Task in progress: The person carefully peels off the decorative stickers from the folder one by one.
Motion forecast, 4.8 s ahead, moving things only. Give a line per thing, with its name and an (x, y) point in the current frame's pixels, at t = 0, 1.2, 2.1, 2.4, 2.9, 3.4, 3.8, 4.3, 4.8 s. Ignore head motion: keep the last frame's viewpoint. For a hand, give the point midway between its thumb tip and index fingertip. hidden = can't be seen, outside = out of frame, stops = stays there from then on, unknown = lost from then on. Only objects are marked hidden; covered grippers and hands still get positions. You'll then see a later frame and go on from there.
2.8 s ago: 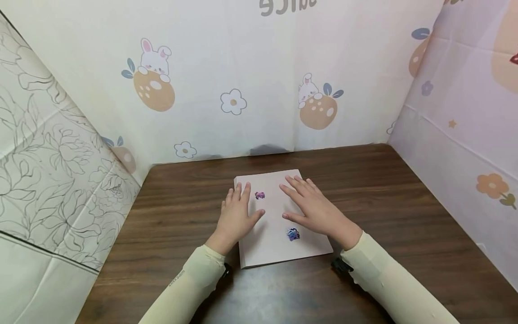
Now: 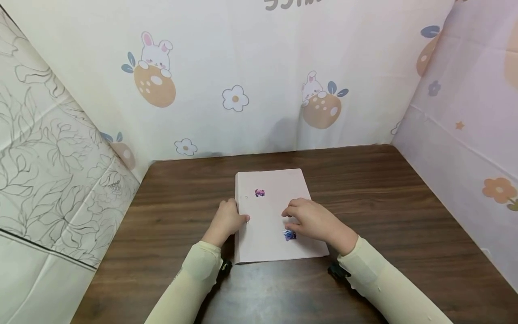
right hand: (293, 224) (296, 229) (298, 232) stops

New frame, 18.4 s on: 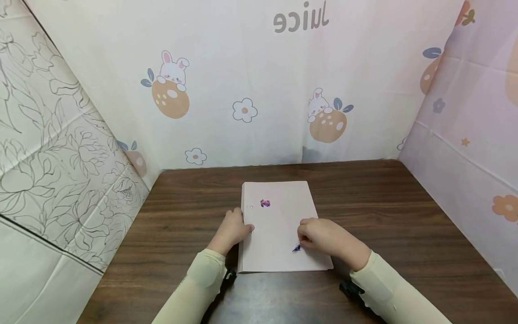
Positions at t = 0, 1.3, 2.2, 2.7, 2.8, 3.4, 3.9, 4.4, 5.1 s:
blue cartoon sticker: (297, 248) (299, 242) (306, 241) (310, 238) (310, 236) (312, 229) (315, 231) (319, 230) (321, 226)
right hand: (313, 243) (317, 242) (323, 238) (326, 234) (327, 233) (329, 229) (334, 227) (336, 228) (339, 225)

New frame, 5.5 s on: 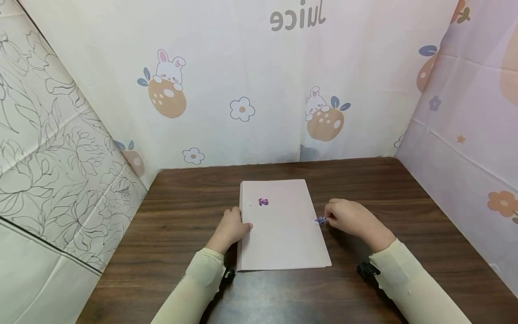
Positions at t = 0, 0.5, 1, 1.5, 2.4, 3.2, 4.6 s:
blue cartoon sticker: (321, 221) (325, 218) (329, 214) (331, 212) stops
right hand: (338, 220) (341, 218) (345, 214) (348, 212) (351, 210) (352, 211) (351, 216)

